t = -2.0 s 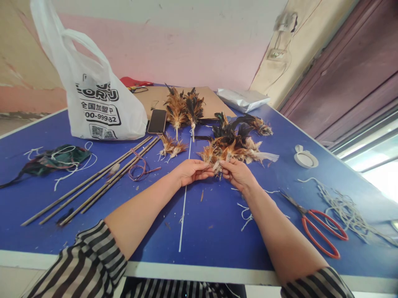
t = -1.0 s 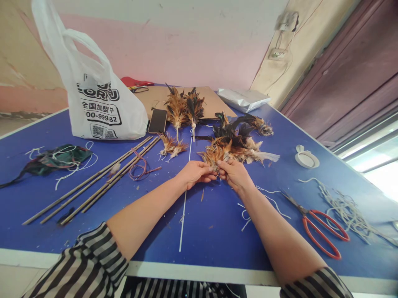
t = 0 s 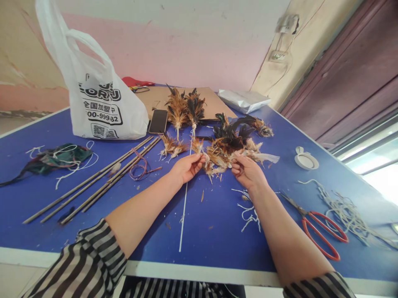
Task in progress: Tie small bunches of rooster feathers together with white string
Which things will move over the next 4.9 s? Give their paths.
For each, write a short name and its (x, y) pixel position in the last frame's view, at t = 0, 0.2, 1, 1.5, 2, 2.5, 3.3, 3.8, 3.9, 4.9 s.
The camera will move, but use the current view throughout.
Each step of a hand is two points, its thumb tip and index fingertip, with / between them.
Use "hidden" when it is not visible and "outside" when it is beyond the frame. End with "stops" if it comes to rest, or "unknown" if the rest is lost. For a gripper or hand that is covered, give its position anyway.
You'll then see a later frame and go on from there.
small bunch of brown feathers: (198, 147) (210, 154) (209, 154) (212, 155) (212, 157) (206, 153) (203, 152) (199, 153) (201, 153) (207, 154)
left hand: (201, 156)/(203, 155) (212, 164)/(214, 163) (213, 164)/(214, 164) (217, 166)/(216, 168) (220, 170)/(219, 172) (206, 164)/(208, 164) (206, 162)/(208, 161) (204, 159)/(206, 159) (205, 160)/(208, 160) (210, 164)/(211, 163)
right hand: (234, 154)/(237, 158) (222, 160)/(226, 165) (219, 162)/(218, 166) (214, 164)/(218, 174) (218, 163)/(219, 164) (215, 170)/(212, 160) (221, 159)/(222, 159) (233, 153)/(233, 154) (233, 153)/(233, 154) (215, 167)/(211, 165)

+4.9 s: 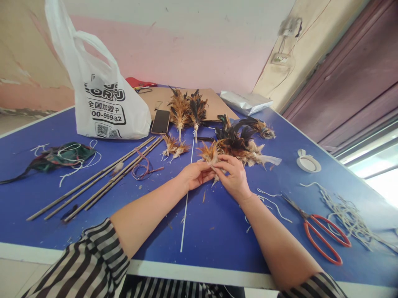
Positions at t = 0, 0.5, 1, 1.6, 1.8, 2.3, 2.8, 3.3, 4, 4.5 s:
left hand: (212, 165)/(213, 164) (213, 165)/(215, 166) (217, 174)/(218, 179) (208, 168)/(210, 170) (206, 163)/(208, 163) (214, 163)/(214, 166) (217, 165)/(216, 168) (209, 160)/(210, 162) (218, 175)/(215, 180) (212, 163)/(214, 166)
right hand: (217, 168)/(213, 166) (219, 165)/(219, 162) (216, 167)/(215, 163) (214, 173)/(215, 174) (220, 169)/(221, 171) (222, 166)/(222, 168) (215, 165)/(219, 168) (218, 168)/(219, 169) (221, 173)/(219, 175) (227, 162)/(228, 157)

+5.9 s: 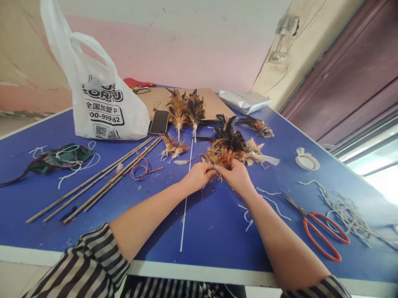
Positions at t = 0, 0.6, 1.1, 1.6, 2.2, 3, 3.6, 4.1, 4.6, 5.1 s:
small bunch of brown feathers: (213, 158) (213, 158) (210, 152) (214, 155) (179, 140) (172, 134) (166, 135) (164, 133) (173, 136) (177, 136)
left hand: (217, 172)/(219, 177) (216, 174)/(218, 177) (214, 162)/(215, 164) (219, 167)/(221, 171) (190, 148)/(192, 147) (182, 141)/(183, 139) (177, 141)/(178, 140) (175, 141)/(176, 139) (182, 143)/(185, 142) (185, 145)/(188, 144)
right hand: (216, 166)/(216, 162) (216, 168)/(214, 162) (212, 171)/(219, 149) (217, 167)/(225, 147) (208, 179)/(200, 172) (202, 169)/(192, 162) (202, 149)/(198, 145) (195, 153)/(195, 156) unknown

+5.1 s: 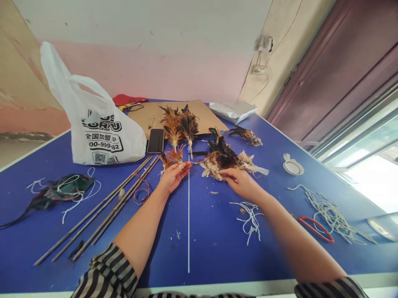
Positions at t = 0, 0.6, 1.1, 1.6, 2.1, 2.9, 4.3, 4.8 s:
small bunch of brown feathers: (175, 158) (215, 173) (217, 185) (213, 189) (206, 186) (196, 181) (200, 184) (205, 188)
left hand: (183, 166)/(186, 164) (216, 188)/(218, 191) (213, 198)/(215, 199) (209, 200)/(214, 195) (206, 197)/(208, 200) (203, 194)/(204, 194) (202, 198)/(206, 198) (206, 200)/(206, 203)
right hand: (228, 179)/(218, 174) (218, 189)/(216, 188) (211, 191)/(210, 190) (208, 193)/(205, 192) (207, 197)/(208, 186) (223, 196)/(219, 189) (218, 193)/(219, 193) (217, 194)/(215, 191)

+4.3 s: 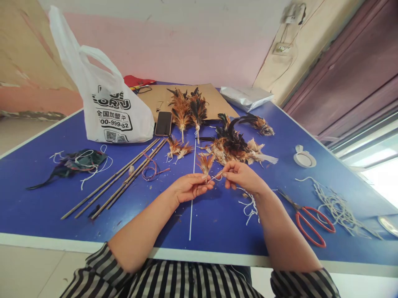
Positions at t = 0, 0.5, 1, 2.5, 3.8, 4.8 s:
small bunch of brown feathers: (206, 166) (211, 170) (208, 169) (222, 183) (206, 162) (211, 165)
short piece of white string: (214, 177) (214, 178) (209, 179) (215, 182) (200, 167) (208, 177)
left hand: (207, 179)/(210, 179) (210, 181)/(210, 184) (207, 178)/(204, 183) (214, 186)/(215, 188) (199, 170)/(201, 170) (202, 177)/(209, 175)
right hand: (223, 175)/(224, 176) (222, 176)/(220, 174) (215, 181)/(212, 185) (215, 175)/(216, 178) (202, 168)/(203, 168) (208, 169)/(215, 173)

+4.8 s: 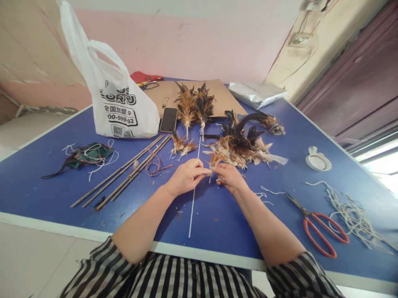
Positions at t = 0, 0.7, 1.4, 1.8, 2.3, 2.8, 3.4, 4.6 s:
small bunch of brown feathers: (215, 163) (210, 167) (203, 170) stops
left hand: (205, 175)/(212, 174) (210, 176)/(210, 177) (209, 176)/(209, 179) (208, 180)/(210, 183) (209, 175)/(208, 181) (209, 179)/(210, 180) (211, 176)/(207, 179) (207, 175)/(206, 175)
right hand: (211, 167)/(218, 172) (210, 175)/(214, 178) (216, 180)/(217, 184) (207, 174)/(210, 180) (213, 176)/(211, 174) (210, 169)/(211, 171) (204, 171)/(204, 170) (212, 177)/(209, 179)

